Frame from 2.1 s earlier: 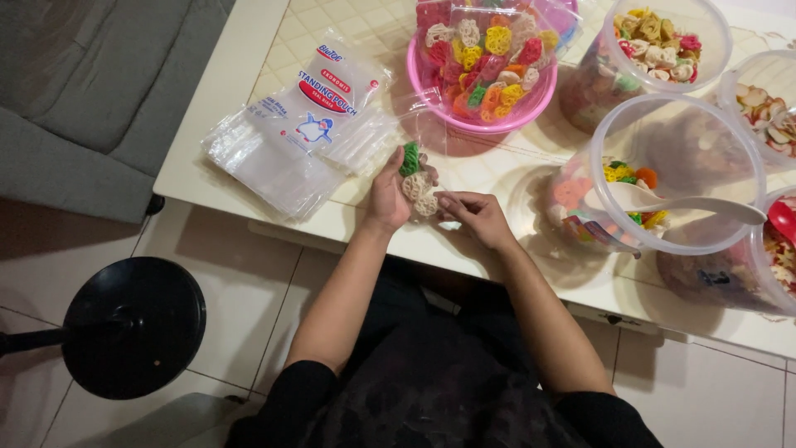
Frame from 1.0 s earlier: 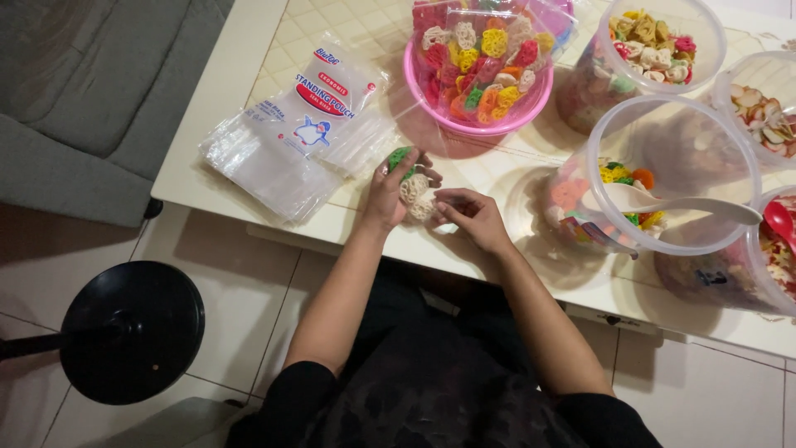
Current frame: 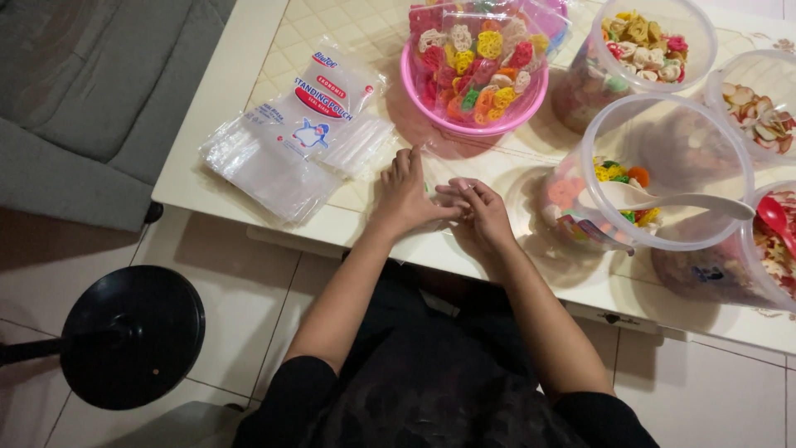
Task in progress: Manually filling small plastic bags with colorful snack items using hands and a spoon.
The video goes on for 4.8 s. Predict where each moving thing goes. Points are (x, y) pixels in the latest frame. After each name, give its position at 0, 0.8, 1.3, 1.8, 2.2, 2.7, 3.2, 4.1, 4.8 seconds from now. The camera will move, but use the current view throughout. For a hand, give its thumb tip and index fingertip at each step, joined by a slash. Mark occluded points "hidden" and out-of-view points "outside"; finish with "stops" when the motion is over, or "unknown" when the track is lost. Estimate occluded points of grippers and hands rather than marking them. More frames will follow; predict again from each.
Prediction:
small clear plastic pouch: (429, 199) (464, 193) (464, 196) (466, 194) (463, 192) (470, 194) (484, 200) (474, 199) (473, 199)
white plastic spoon: (654, 200) (644, 200) (639, 185) (640, 178) (639, 181) (685, 163) (577, 184) (635, 176) (634, 185)
yellow flower-shaped cracker: hidden hidden hidden hidden hidden (621, 148) (519, 182) (457, 217) (457, 217)
left hand: (467, 216)/(419, 147) (474, 228)/(466, 151) (480, 226)/(456, 151) (482, 223)/(456, 151) (475, 222)/(453, 151) (485, 223)/(469, 151) (505, 241)/(495, 149) (492, 236)/(476, 149) (492, 236)/(476, 150)
right hand: (460, 181)/(453, 179) (652, 193)/(677, 212) (644, 190)/(660, 197) (647, 182)/(659, 194) (644, 182)/(655, 200) (703, 168)/(714, 190) (595, 184)/(604, 186) (644, 181)/(658, 190) (645, 186)/(656, 206)

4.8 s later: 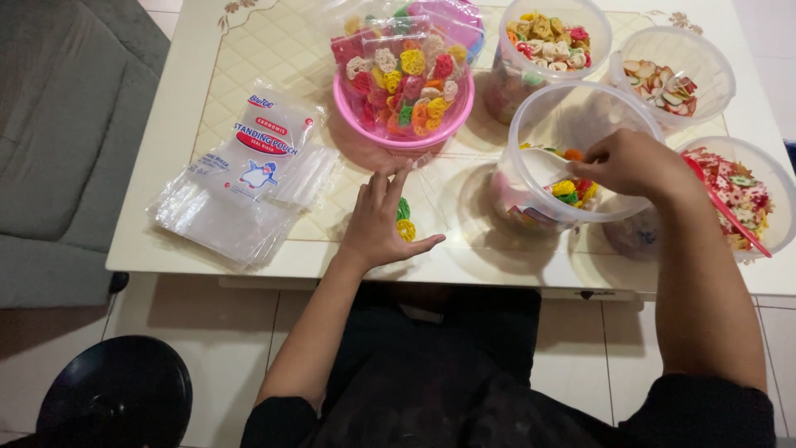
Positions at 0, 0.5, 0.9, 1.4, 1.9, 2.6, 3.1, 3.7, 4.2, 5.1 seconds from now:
white plastic spoon: (562, 168) (590, 148) (506, 188) (579, 140) (548, 179) (568, 160) (552, 182) (557, 173) (557, 156) (575, 171)
white flower-shaped cracker: hidden (536, 148) (459, 197) (427, 212) (425, 212) (422, 214) (423, 214) (423, 214) (427, 215) (419, 207)
red flower-shaped cracker: hidden hidden hidden hidden hidden hidden hidden (519, 179) (503, 163) (415, 218)
left hand: (442, 240)/(409, 163) (445, 240)/(413, 163) (453, 244)/(425, 163) (448, 245)/(418, 167) (447, 244)/(417, 168) (444, 244)/(413, 168) (444, 245)/(415, 168) (444, 244)/(413, 167) (449, 246)/(420, 168) (444, 242)/(411, 165)
right hand: (571, 167)/(586, 184) (605, 152)/(621, 168) (517, 191)/(540, 213) (588, 146)/(605, 158) (547, 182)/(569, 185) (575, 161)/(597, 165) (556, 182)/(577, 185) (563, 174)/(578, 188) (576, 161)/(587, 177) (587, 171)/(603, 174)

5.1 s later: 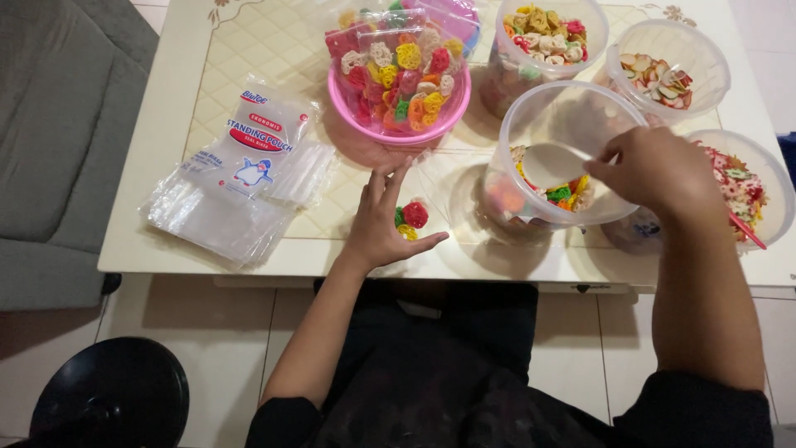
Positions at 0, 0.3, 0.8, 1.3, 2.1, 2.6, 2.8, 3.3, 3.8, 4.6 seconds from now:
small clear plastic pouch: (414, 212) (412, 211) (415, 213) (414, 212) (416, 215) (381, 207) (366, 215) (383, 203) (382, 199) (379, 195)
white plastic spoon: (575, 165) (556, 179) (551, 183) (572, 161) (560, 138) (571, 181) stops
yellow flower-shaped cracker: (407, 231) (404, 230) (407, 231) (405, 232) (384, 238) (368, 243) (351, 240) (370, 228) (373, 222) (369, 214)
white flower-shaped cracker: (419, 203) (417, 201) (418, 203) (417, 202) (416, 206) (392, 191) (377, 189) (387, 181) (373, 177) (355, 171)
red flower-shaped cracker: (415, 214) (412, 214) (415, 215) (414, 214) (410, 228) (370, 219) (347, 214) (370, 205) (364, 197) (353, 191)
orange flower-shaped cracker: hidden hidden hidden (523, 162) (429, 213) (382, 201) (388, 204) (401, 194) (396, 190) (387, 186)
left hand: (445, 238)/(411, 161) (443, 235)/(408, 160) (444, 237)/(409, 162) (443, 238)/(409, 160) (448, 241)/(413, 161) (349, 189)/(403, 162) (307, 173)/(396, 149) (335, 161)/(395, 152) (390, 198)/(388, 185) (375, 180)/(384, 172)
right hand: (587, 166)/(603, 169) (565, 181)/(577, 184) (554, 186)/(564, 189) (582, 167)/(600, 184) (574, 153)/(588, 154) (586, 185)/(595, 189) (571, 149)/(574, 130) (408, 227)/(406, 212) (401, 222)/(401, 211) (394, 229)/(394, 211)

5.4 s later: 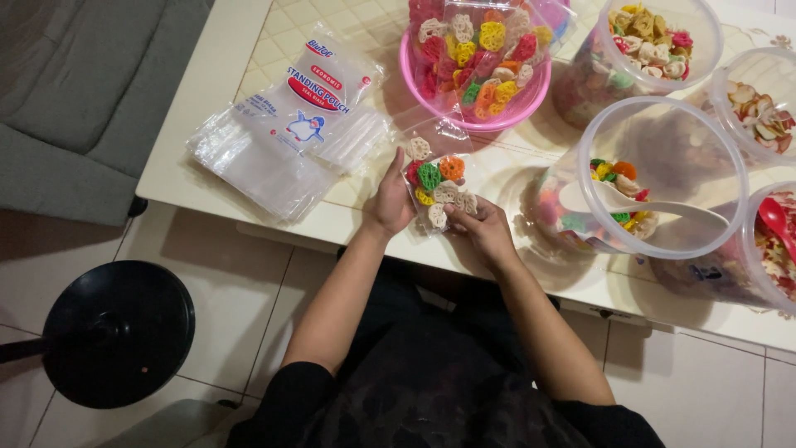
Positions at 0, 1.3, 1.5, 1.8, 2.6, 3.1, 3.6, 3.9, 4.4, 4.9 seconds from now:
small clear plastic pouch: (435, 177) (439, 178) (438, 178) (439, 180) (441, 183) (441, 178) (462, 181) (464, 190) (461, 197) (459, 198)
white plastic spoon: (627, 203) (627, 203) (627, 203) (627, 203) (627, 203) (627, 203) (627, 203) (627, 203) (629, 164) (620, 200)
white flower-shaped cracker: (418, 148) (421, 149) (422, 149) (423, 150) (428, 155) (430, 150) (464, 170) (465, 179) (464, 187) (462, 188)
red flower-shaped cracker: (414, 172) (419, 169) (419, 169) (420, 170) (422, 176) (437, 179) (454, 183) (452, 190) stops
orange flower-shaped cracker: (451, 168) (456, 175) (457, 175) (457, 177) (460, 188) (457, 185) hidden hidden hidden hidden
left hand: (405, 145)/(450, 149) (432, 173)/(443, 161) (433, 171)/(445, 164) (434, 170)/(446, 166) (432, 191)/(451, 166) (432, 163)/(423, 147) (493, 214)/(464, 145) (486, 225)/(474, 146) (480, 238)/(471, 153) (478, 239)/(468, 154)
right hand: (442, 207)/(447, 205) (439, 216)/(447, 200) (447, 210)/(448, 201) (453, 211)/(450, 208) (438, 211)/(444, 212) (451, 213)/(458, 195) (488, 279)/(480, 264) (708, 182)/(686, 166) (646, 170)/(654, 176) (632, 200)/(638, 199)

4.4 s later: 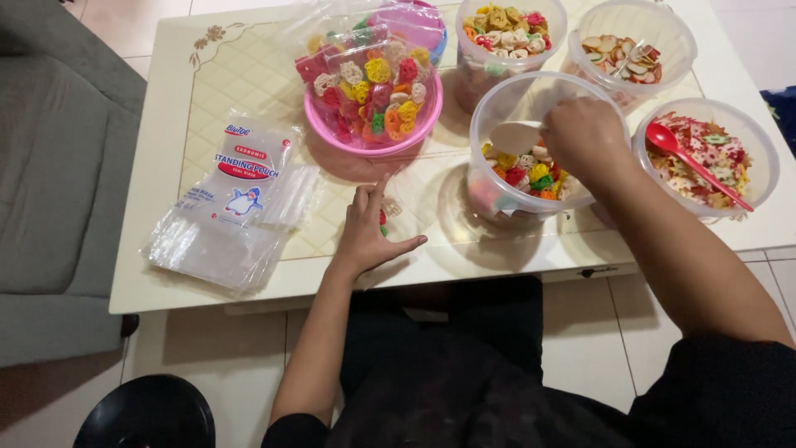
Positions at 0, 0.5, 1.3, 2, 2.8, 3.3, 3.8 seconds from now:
white plastic spoon: (532, 137) (533, 171) (525, 169) (532, 160) (490, 168) (531, 175) (516, 183)
orange flower-shaped cracker: hidden hidden hidden (491, 169) (419, 224) (404, 234) (400, 235)
left hand: (422, 246)/(388, 175) (422, 248)/(386, 177) (422, 248)/(386, 178) (423, 238)/(385, 171) (440, 247)/(399, 166) (435, 250)/(397, 169) (432, 248)/(393, 170)
right hand: (548, 138)/(558, 139) (541, 167)/(549, 165) (535, 170)/(540, 162) (538, 157)/(558, 169) (501, 166)/(524, 169) (544, 176)/(548, 169) (522, 187)/(533, 184)

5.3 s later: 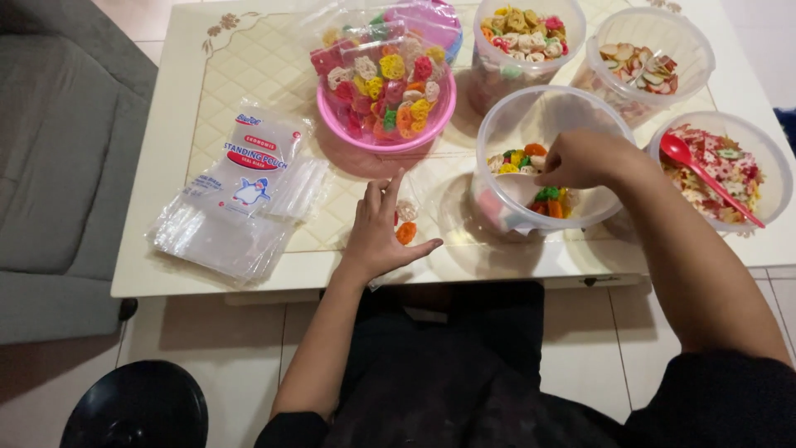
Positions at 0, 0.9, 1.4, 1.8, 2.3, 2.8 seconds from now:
white plastic spoon: (529, 183) (525, 159) (559, 135) (541, 198) (527, 185) (565, 144)
red flower-shaped cracker: hidden (468, 172) (394, 227) (395, 227) stops
right hand: (540, 185)/(551, 184) (533, 159)/(557, 165) (574, 140)/(584, 140) (548, 198)/(573, 201) (533, 187)/(552, 192) (583, 147)/(599, 156)

